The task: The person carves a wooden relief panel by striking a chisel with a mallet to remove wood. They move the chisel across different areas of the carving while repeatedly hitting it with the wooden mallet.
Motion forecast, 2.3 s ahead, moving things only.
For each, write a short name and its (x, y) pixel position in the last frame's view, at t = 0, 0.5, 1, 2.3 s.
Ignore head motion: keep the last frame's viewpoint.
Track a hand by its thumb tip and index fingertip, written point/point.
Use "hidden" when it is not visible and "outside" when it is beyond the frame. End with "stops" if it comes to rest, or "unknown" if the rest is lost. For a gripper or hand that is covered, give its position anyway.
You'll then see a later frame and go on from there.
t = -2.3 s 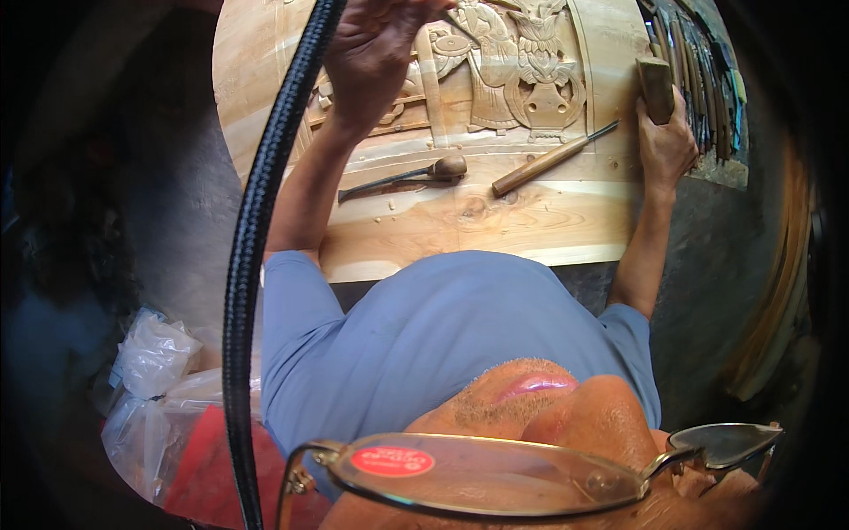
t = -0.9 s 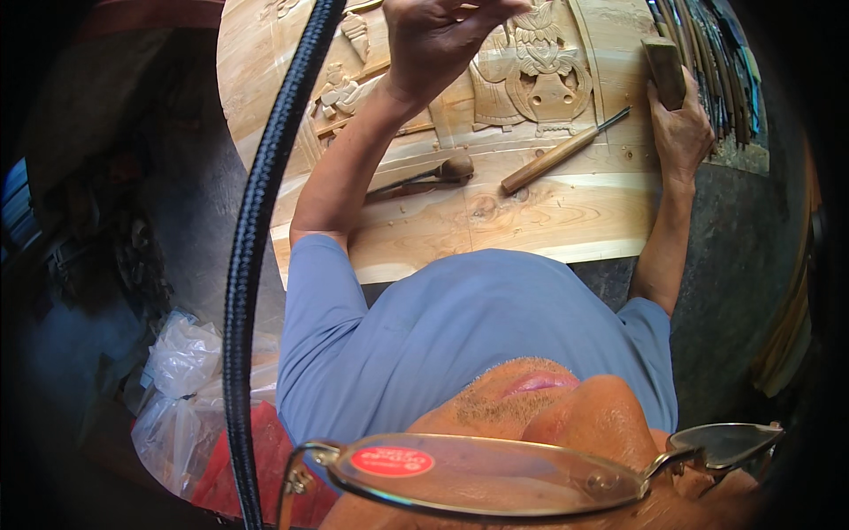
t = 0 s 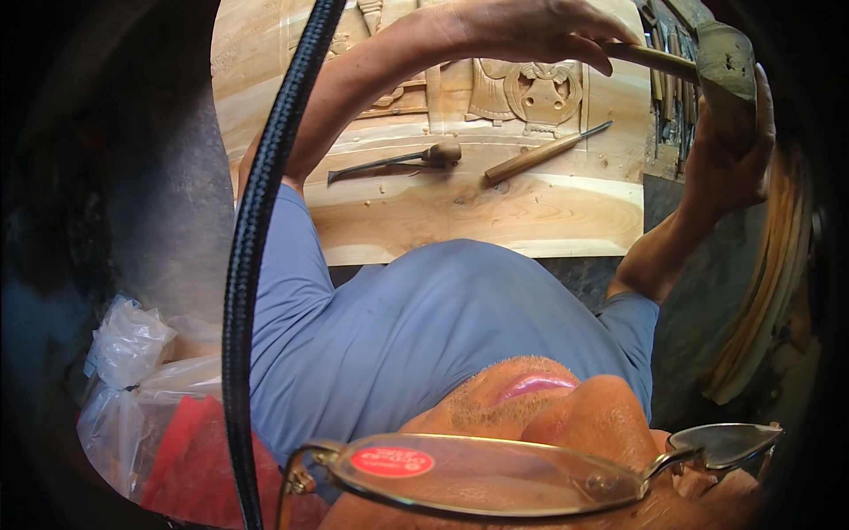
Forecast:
wooden mallet: (727, 87) (772, 130) (764, 138) (698, 98)
narrow chisel with long dark wooden handle: (637, 56) (649, 69) (648, 78) (596, 61)
left hand: (614, 68)/(627, 48) (621, 74)/(638, 61) (617, 71)/(626, 71) (588, 77)/(589, 56)
right hand: (707, 88)/(754, 89) (722, 100)/(778, 128) (724, 105)/(780, 133) (692, 87)/(741, 86)

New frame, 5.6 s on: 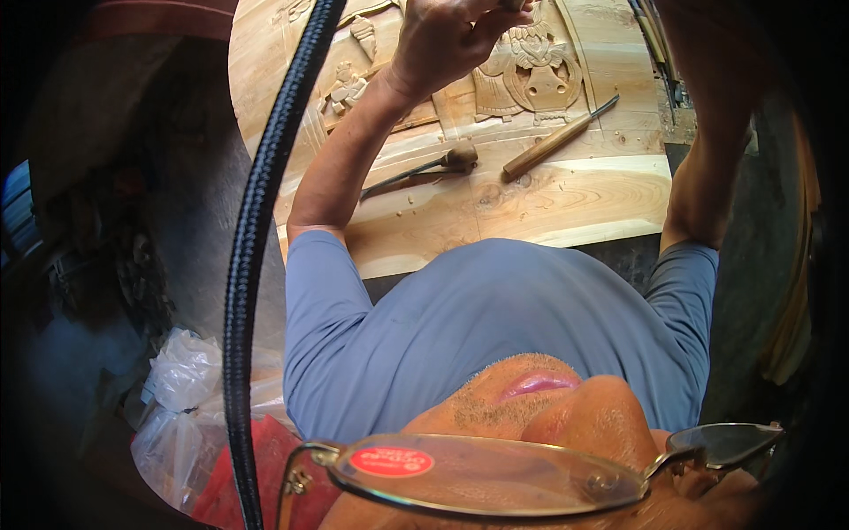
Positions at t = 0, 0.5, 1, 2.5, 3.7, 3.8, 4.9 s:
narrow chisel with long dark wooden handle: (511, 5) (508, 14) (513, 2) (496, 193) (464, 199) (459, 205) (411, 198)
left hand: (514, 22)/(514, 2) (516, 3)/outside outside (488, 199)/(498, 182) (447, 204)/(450, 196) (445, 210)/(449, 201) (424, 183)/(427, 176)

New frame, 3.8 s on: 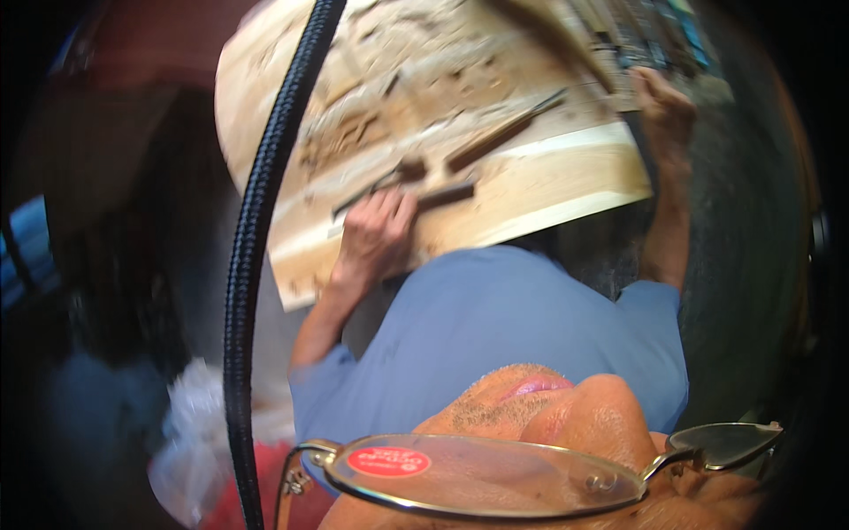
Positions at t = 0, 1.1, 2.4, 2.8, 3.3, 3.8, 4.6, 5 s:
narrow chisel with long dark wooden handle: (418, 204) (373, 203) (385, 198) stops
small nail-like metal punch: hidden hidden hidden hidden hidden outside (498, 92) (454, 148)
left hand: (408, 210)/(409, 202) (383, 189)/(385, 182) (429, 159)/(419, 128) (410, 176)/(400, 147) (231, 261)/(223, 257) (312, 259)/(321, 256) (372, 256)/(381, 256) (230, 291)/(239, 282)
right hand: (641, 78)/(642, 75) (457, 165)/(472, 164) (526, 64)/(526, 55) outside outside outside (493, 88)/(506, 82) (445, 138)/(462, 133)

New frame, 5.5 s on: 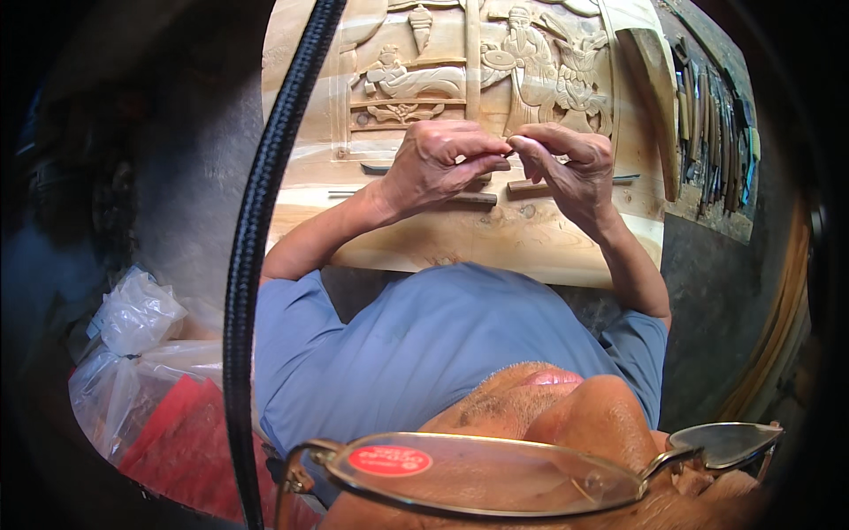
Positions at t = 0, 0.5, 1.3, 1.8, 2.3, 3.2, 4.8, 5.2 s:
wooden mallet: (655, 101) (651, 83) (702, 91) (684, 110) (619, 109) (569, 99) (560, 81) (564, 77)
small nail-like metal punch: (508, 142) (461, 43) (480, 43) (484, 49) (478, 50) hidden hidden hidden
left hand: (498, 164)/(505, 152) (476, 66)/(483, 55) (486, 54)/(485, 46) (476, 63)/(489, 51) (473, 67)/(483, 53) (475, 73)/(487, 65) (479, 70)/(491, 54) (490, 66)/(500, 53)
right hand: (514, 141)/(510, 139) (652, 88)/(678, 74) (683, 103)/(707, 101) (661, 99)/(678, 72) (610, 72)/(632, 28) (557, 45)/(535, 18) (572, 38)/outside (561, 31)/outside

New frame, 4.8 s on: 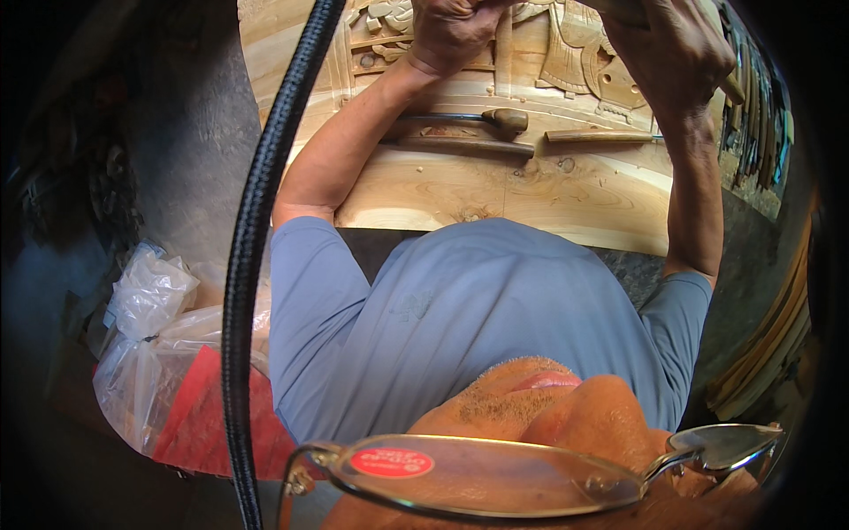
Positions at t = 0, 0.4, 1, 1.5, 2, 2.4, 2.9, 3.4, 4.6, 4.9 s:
wooden mallet: (630, 11) (643, 8) (636, 5) (628, 6) (633, 10) (635, 13) (635, 13) (602, 2) (609, 7) (622, 4)

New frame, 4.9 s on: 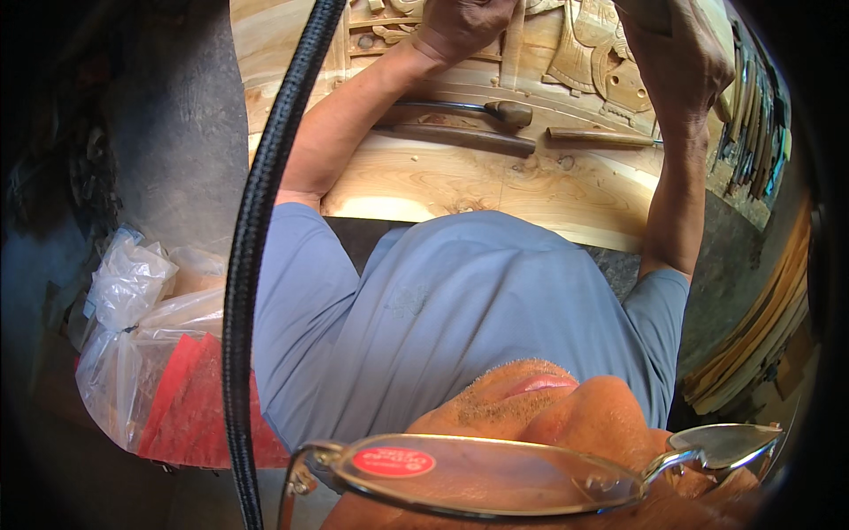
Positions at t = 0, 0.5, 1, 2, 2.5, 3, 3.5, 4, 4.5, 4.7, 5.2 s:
wooden mallet: (650, 16) (675, 36) (662, 30) (631, 19) (623, 18) (624, 18) (630, 19) (620, 5) (619, 13) (629, 21) (620, 13)
left hand: outside (518, 0)/outside outside (508, 4)/outside (514, 1)/outside (500, 7)/outside (528, 2)/outside (521, 3)/outside (513, 1)/outside (501, 9)/outside outside

